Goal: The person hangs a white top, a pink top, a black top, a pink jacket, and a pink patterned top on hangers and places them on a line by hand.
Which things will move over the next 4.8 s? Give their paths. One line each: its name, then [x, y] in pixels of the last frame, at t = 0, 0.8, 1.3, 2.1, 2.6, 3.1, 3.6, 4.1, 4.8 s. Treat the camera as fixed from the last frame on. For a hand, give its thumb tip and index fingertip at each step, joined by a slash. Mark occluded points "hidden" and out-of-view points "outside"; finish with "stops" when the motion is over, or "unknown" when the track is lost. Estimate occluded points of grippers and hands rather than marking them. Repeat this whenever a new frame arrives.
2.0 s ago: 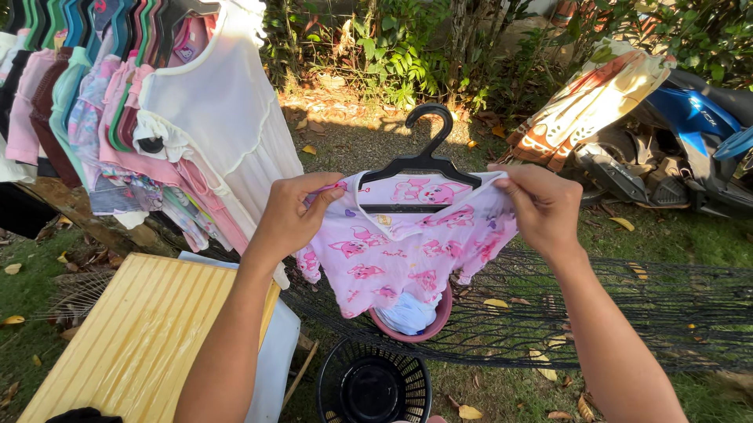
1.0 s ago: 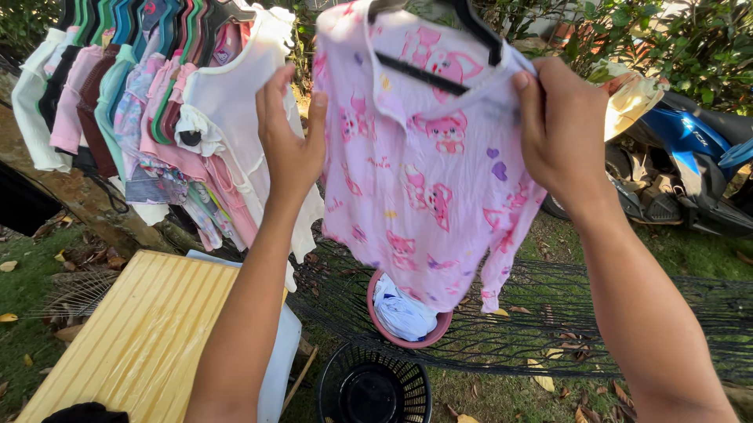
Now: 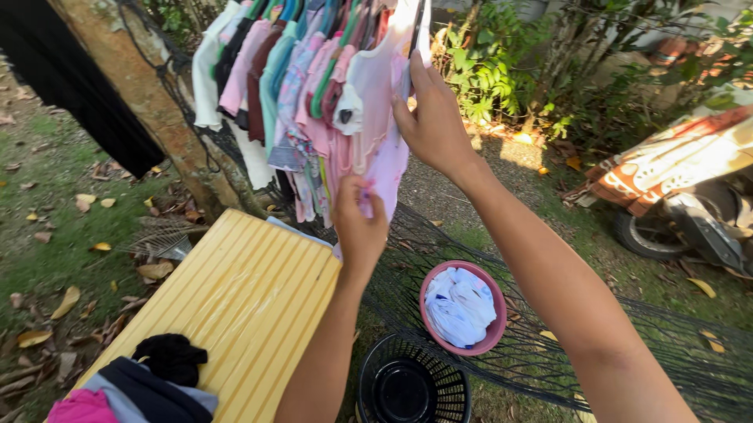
pink patterned top: [391, 165] [378, 125] stops
black long-sleeved top: [171, 356] [171, 356] [171, 344] [296, 289] [345, 290] [472, 250] [577, 287] [632, 293] [596, 291]
left hand: [374, 190]/[367, 181] [289, 253]/[277, 244] [210, 361]/[193, 344] [276, 302]/[280, 293] [302, 291]/[312, 282] [363, 263]/[364, 255] [462, 302]/[445, 306] [528, 274]/[509, 264] [536, 232]/[524, 224]
right hand: [401, 98]/[416, 47] [319, 228]/[335, 184] [300, 287]/[311, 243] [337, 286]/[340, 277] [389, 271]/[384, 262] [533, 230]/[532, 228] [611, 237]/[599, 237] [643, 242]/[646, 214] [576, 272]/[575, 251]

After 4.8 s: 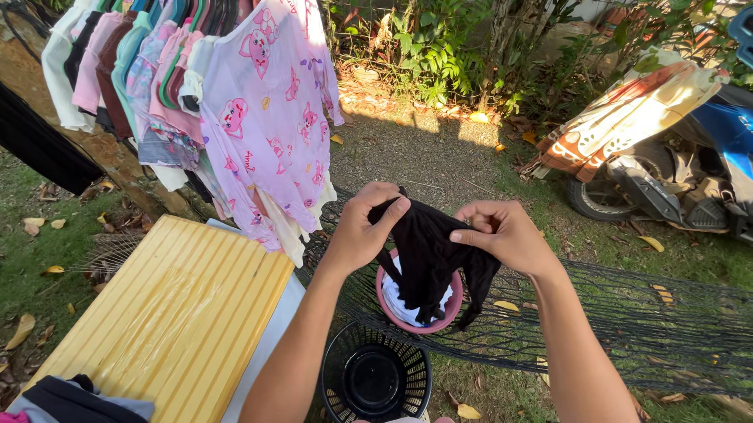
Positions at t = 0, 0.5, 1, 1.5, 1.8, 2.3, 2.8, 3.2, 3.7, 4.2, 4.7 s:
black long-sleeved top: [429, 253] [432, 227] [435, 209] [415, 187] [404, 161] [420, 221] [453, 225] [510, 247] [554, 286] [531, 250] [499, 254]
blue plastic hanger: [741, 29] [741, 29] [741, 29] [741, 29] [741, 29] [741, 29] [741, 29] [741, 29] outside [720, 192] [517, 238]
left hand: [405, 205]/[401, 198] [394, 178]/[395, 174] [382, 148]/[386, 161] [374, 148]/[361, 153] [351, 154]/[365, 118] [376, 197]/[385, 178] [412, 215]/[421, 194] [491, 208]/[504, 183] [520, 220]/[544, 214] [474, 207]/[508, 181] [456, 219]/[481, 195]
right hand: [454, 239]/[453, 220] [460, 220]/[463, 201] [491, 165]/[482, 163] [476, 161]/[452, 141] [462, 171]/[439, 120] [466, 200]/[444, 180] [498, 234]/[487, 207] [651, 180]/[662, 187] outside [733, 274]/[737, 256] [533, 275]/[533, 263]

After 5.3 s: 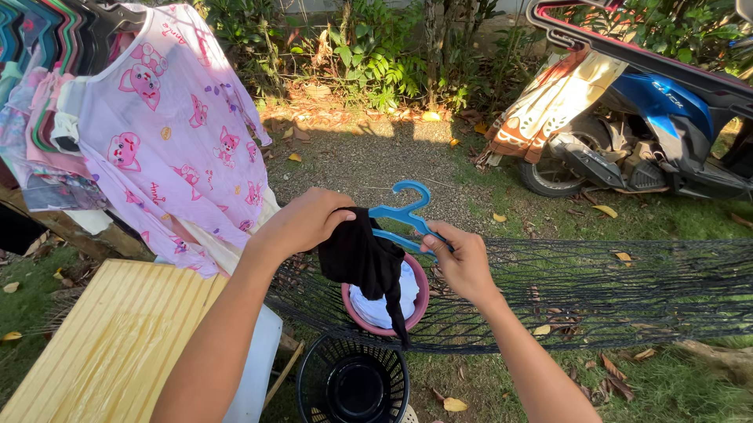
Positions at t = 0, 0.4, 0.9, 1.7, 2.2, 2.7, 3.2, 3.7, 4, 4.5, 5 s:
black long-sleeved top: [362, 256] [345, 265] [341, 286] [320, 239] [311, 264] [304, 263] [302, 255] [323, 240] [331, 232] [327, 226] [320, 219]
blue plastic hanger: [400, 216] [384, 220] [375, 238] [316, 210] [280, 210] [280, 219] [278, 213] [324, 188] [361, 176] [339, 168] [331, 154]
left hand: [353, 215]/[353, 209] [352, 219]/[348, 218] [348, 238]/[347, 222] [281, 228]/[285, 214] [270, 222]/[269, 213] [254, 225]/[254, 214] [249, 218]/[251, 207] [274, 237]/[253, 188] [225, 219]/[228, 210] [271, 201]/[273, 189] [255, 187]/[251, 183]
right hand: [426, 239]/[421, 230] [406, 235]/[399, 237] [393, 245]/[383, 255] [401, 196]/[393, 183] [343, 211]/[325, 194] [363, 227]/[367, 217] [374, 221]/[369, 207] [382, 203]/[384, 194] [418, 192]/[421, 184] [397, 179]/[399, 170] [388, 169]/[389, 157]

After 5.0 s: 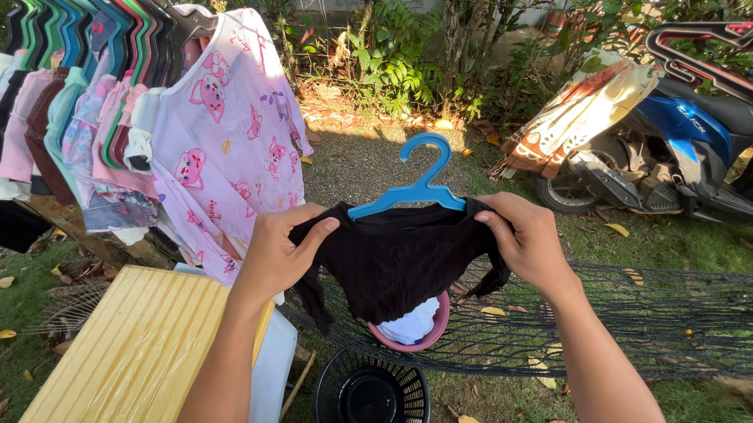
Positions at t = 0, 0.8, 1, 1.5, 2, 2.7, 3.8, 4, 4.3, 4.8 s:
pink patterned top: [229, 149] [229, 149] [229, 149] [229, 149] [247, 166] [343, 116] [404, 168] [363, 180] [314, 212] [250, 197]
black plastic hanger: [193, 24] [193, 24] [193, 24] hidden hidden [347, 12] [410, 53] [361, 49] [284, 44] hidden
black long-sleeved top: [400, 261] [401, 242] [390, 195] [283, 186] [263, 321] [254, 342] [270, 159] [265, 143] [248, 177] [163, 276]
blue plastic hanger: [418, 193] [390, 130] [378, 91] [273, 169] [235, 238] [218, 253] [238, 16] [228, 26] [214, 41] [169, 48]
left hand: [334, 223]/[325, 215] [365, 217]/[305, 165] [421, 262]/[403, 210] [313, 198]/[316, 206] [247, 277]/[249, 293] [213, 312]/[221, 316] [236, 47]/[221, 80] [234, 57]/[220, 89] [221, 81]/[203, 82] [155, 198]/[128, 165]
right hand: [478, 214]/[478, 199] [455, 188]/[460, 179] [436, 160]/[446, 159] [305, 245]/[313, 229] [187, 62]/[216, 37] [351, 29]/outside [422, 52]/[417, 22] [375, 52]/[372, 35] [281, 69]/[291, 33] [199, 91]/[213, 38]

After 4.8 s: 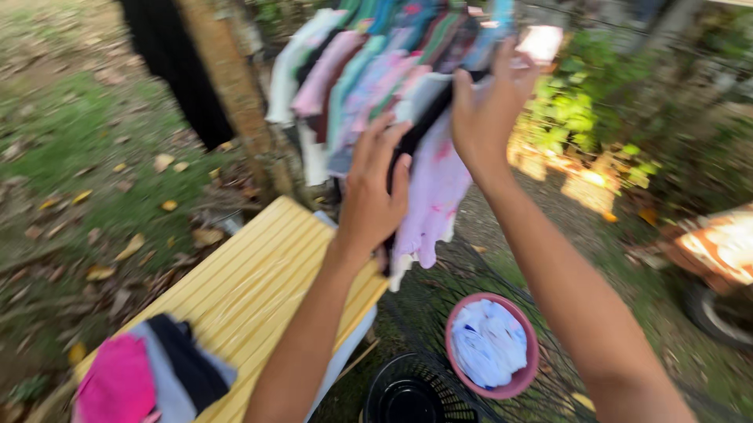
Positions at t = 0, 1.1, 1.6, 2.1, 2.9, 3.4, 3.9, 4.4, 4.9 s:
pink patterned top: [441, 182] [479, 151] stops
bright pink jacket: [118, 378] [138, 336] [136, 326] [185, 304] [193, 296] [416, 294] [543, 329] [730, 381] [670, 386]
grey and navy garment: [186, 364] [186, 364] [192, 309] [241, 292] [233, 298] stops
dusty pink garment: hidden [150, 382] [125, 358] [166, 335] [182, 359] [182, 359] [182, 359] hidden hidden
left hand: [403, 156]/[405, 121] [161, 349]/[115, 386] [161, 344]/[144, 352] [203, 323]/[191, 330] [231, 299]/[234, 293] [354, 294]/[355, 296] [490, 254]/[493, 244] [682, 306]/[649, 316] [637, 304]/[616, 298]
right hand: [460, 73]/[505, 30] [213, 303]/[213, 281] [203, 335]/[233, 303] [250, 317]/[259, 293] [288, 264]/[279, 272] [453, 294]/[439, 278] [557, 328]/[539, 314] [687, 359]/[687, 351] [704, 340]/[690, 342]

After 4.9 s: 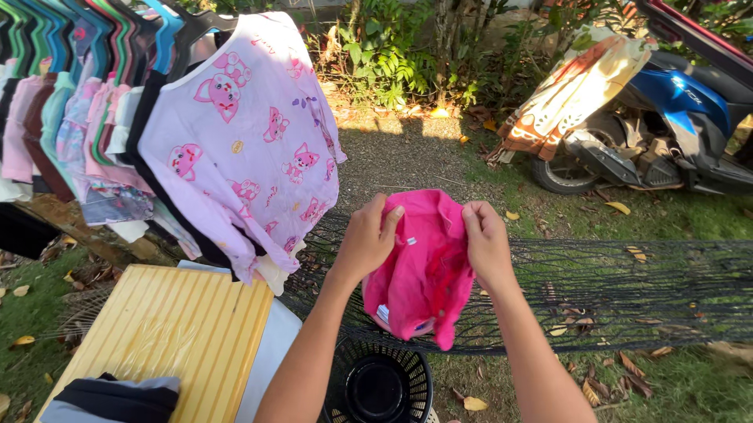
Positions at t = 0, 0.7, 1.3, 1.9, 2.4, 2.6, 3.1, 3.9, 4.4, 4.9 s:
bright pink jacket: [420, 261] [452, 263] [387, 280] [379, 279] [386, 247] [388, 246] [404, 275] [368, 260] [341, 288] [362, 273]
black plastic hanger: [700, 29] [700, 29] [700, 29] [711, 50] [460, 223] [431, 228] [449, 237] [407, 204] [372, 216] [348, 233]
left hand: [398, 208]/[387, 211] [399, 232]/[396, 229] [412, 230]/[412, 226] [376, 215]/[382, 218] [386, 183]/[390, 199] [402, 187]/[406, 207] [420, 218]/[428, 190] [359, 229]/[359, 235] [325, 248]/[326, 256] [294, 263]/[293, 254]
right hand: [465, 208]/[461, 215] [522, 177]/[519, 182] outside [711, 73]/[740, 84] [479, 242]/[487, 241] [443, 243]/[452, 242] [448, 245]/[448, 242] [415, 273]/[421, 260] [373, 277]/[364, 271] [418, 213]/[419, 220]

